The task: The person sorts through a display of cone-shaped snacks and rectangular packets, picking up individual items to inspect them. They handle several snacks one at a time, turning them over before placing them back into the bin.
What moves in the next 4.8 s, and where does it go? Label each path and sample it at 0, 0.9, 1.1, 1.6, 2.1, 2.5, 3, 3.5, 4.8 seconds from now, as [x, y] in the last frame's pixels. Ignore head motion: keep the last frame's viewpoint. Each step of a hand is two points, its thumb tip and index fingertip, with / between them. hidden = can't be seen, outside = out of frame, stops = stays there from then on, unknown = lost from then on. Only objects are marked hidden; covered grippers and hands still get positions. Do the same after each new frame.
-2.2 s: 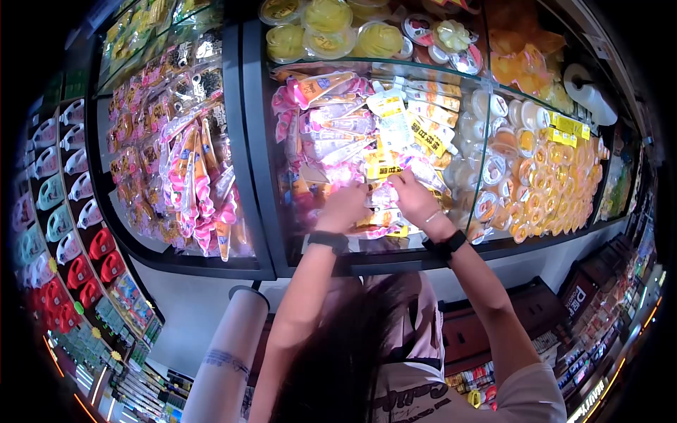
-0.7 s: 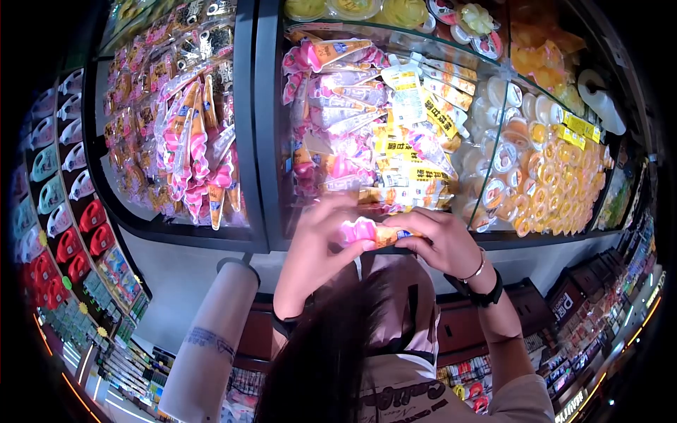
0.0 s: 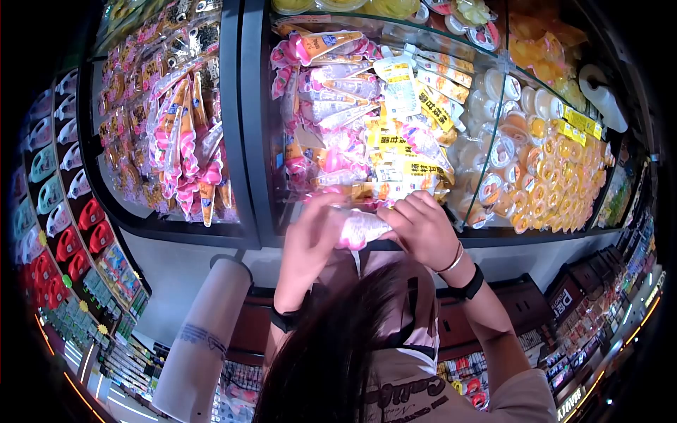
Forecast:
pink and orange cone snack: [362, 227] [170, 144] [177, 143] [171, 136] stops
pink and orange cone snack: hidden hidden hidden [360, 185] [371, 178] [345, 177] [358, 204] [356, 228] [362, 219]
left hand: [341, 220]/[341, 201] [159, 178]/[152, 178] [168, 174]/[157, 179] [346, 191]/[353, 181] [381, 182]/[373, 168] [317, 163]/[320, 146] [345, 194]/[341, 176] [356, 249]/[350, 214] [369, 258]/[334, 201]
right hand: [385, 237]/[383, 211] [177, 130]/[168, 126] [191, 123]/[167, 118] [382, 202]/[378, 189] [388, 183]/[386, 166] [393, 193]/[385, 177] [393, 208]/[387, 192] [395, 209]/[392, 215] [401, 236]/[406, 213]

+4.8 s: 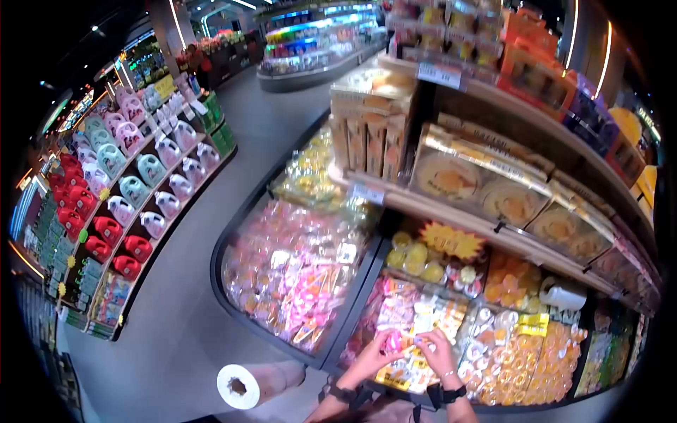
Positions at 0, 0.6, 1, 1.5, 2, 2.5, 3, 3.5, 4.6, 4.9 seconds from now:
pink and orange cone snack: [402, 343] [378, 349] [348, 327] [298, 291] [308, 283] stops
pink and orange cone snack: hidden hidden hidden hidden hidden hidden hidden [387, 363] [390, 348] [392, 347]
left hand: [403, 353]/[395, 333] [369, 351]/[366, 348] [344, 339]/[332, 325] [299, 302]/[287, 296] [312, 295]/[302, 285] [369, 359]/[368, 357] [374, 360]/[372, 360] [386, 360]/[389, 358] [388, 351]/[383, 331] [380, 349]/[379, 341]
right hand: [417, 344]/[419, 338] [392, 347]/[391, 338] [361, 316]/[362, 311] [305, 286]/[305, 275] [398, 329]/[398, 331] [381, 364]/[379, 363] [395, 372]/[393, 370] [397, 374]/[395, 363] [405, 355]/[404, 351] [406, 347]/[406, 341]

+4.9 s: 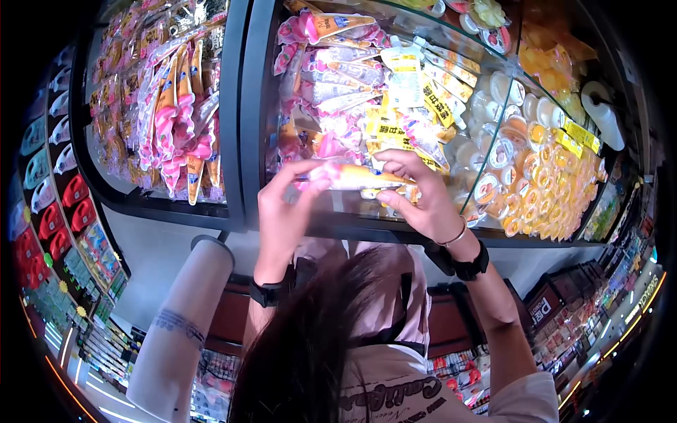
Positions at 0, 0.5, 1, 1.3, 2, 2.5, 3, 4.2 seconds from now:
pink and orange cone snack: [349, 177] [242, 146] [152, 124] [147, 119] stops
pink and orange cone snack: hidden hidden hidden hidden hidden [341, 182] [359, 181] [343, 216]
left hand: [324, 183]/[317, 164] [214, 173]/[208, 160] [139, 153]/[137, 156] [161, 177]/[146, 175] [326, 169]/[325, 146] [375, 205]/[366, 205] [343, 189]/[342, 168] [326, 210]/[322, 198]
right hand: [382, 183]/[380, 164] [270, 111]/[279, 114] [139, 101]/[153, 76] [196, 86]/[201, 70] [339, 170]/[339, 154] [359, 172]/[368, 137] [380, 181]/[371, 180] [363, 221]/[360, 205]

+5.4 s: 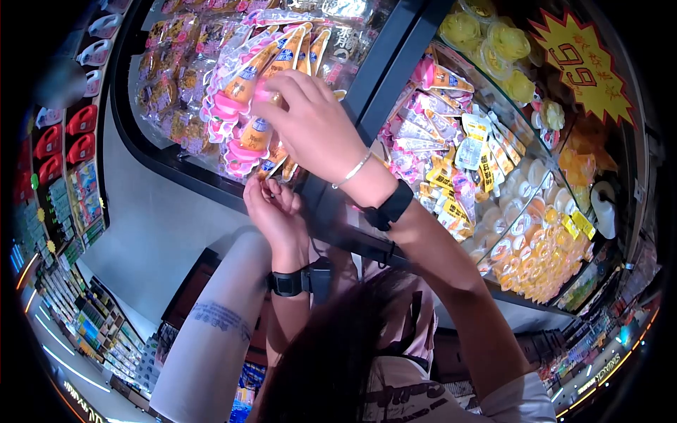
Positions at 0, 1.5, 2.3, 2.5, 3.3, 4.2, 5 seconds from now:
pink and orange cone snack: [255, 137] [282, 145] stops
pink and orange cone snack: hidden [402, 219] [407, 246] [410, 247] [359, 230] [246, 99] [228, 88]
left hand: [253, 179]/[262, 176] [418, 227]/[415, 203] [428, 256]/[420, 233] [418, 260]/[417, 239] [332, 198]/[358, 207] [260, 141]/[212, 139] [367, 176]/[372, 156]
right hand: [278, 126]/[265, 111] [430, 227]/[425, 217] [439, 248]/[438, 242] [440, 248]/[439, 236] [404, 240]/[397, 211] [293, 67]/[308, 40] [388, 183]/[387, 160]

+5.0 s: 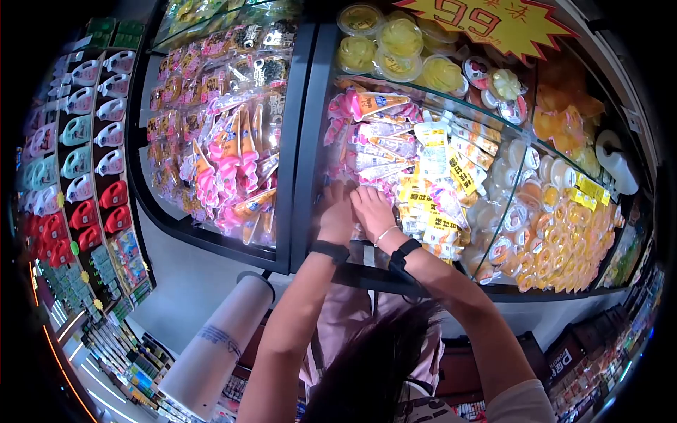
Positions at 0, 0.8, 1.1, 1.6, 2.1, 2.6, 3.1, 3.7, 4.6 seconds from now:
pink and orange cone snack: hidden [382, 233] [386, 254] [387, 265] [381, 273] [382, 263] [366, 261] [212, 185] [209, 173]
left hand: [344, 212]/[345, 193] [372, 229]/[364, 224] [388, 253]/[381, 236] [379, 263]/[367, 235] [374, 280]/[369, 265] [370, 271]/[365, 248] [357, 263]/[355, 258] [214, 217]/[199, 219] [344, 200]/[331, 177]
right hand: [363, 214]/[355, 193] [378, 246]/[375, 217] [392, 252]/[394, 239] [404, 272]/[397, 268] [397, 277]/[394, 258] [406, 265]/[405, 258] [398, 260]/[399, 258] [222, 184]/[210, 163] [356, 210]/[354, 201]

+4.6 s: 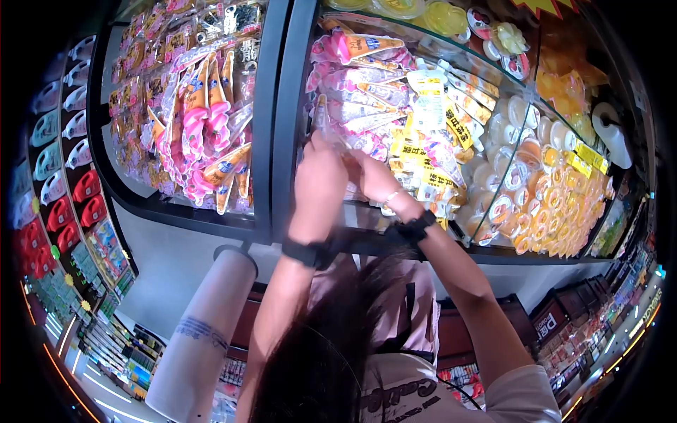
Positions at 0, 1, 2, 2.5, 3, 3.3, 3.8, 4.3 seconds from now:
pink and orange cone snack: [322, 122] [359, 228] [363, 248] [345, 187] [286, 204] [239, 174] [180, 137] [171, 143]
left hand: [331, 153]/[315, 128] [344, 212]/[333, 192] [356, 206]/[368, 198] [332, 205]/[330, 182] [198, 216]/[238, 181] [181, 194]/[171, 193] [163, 165]/[145, 176] [333, 185]/[326, 161]
right hand: [344, 166]/[341, 156] [390, 263]/[372, 213] [386, 237]/[383, 215] [365, 218]/[364, 203] [300, 209]/[279, 181] [223, 181]/[213, 146] [197, 112]/[180, 106] [353, 170]/[356, 158]

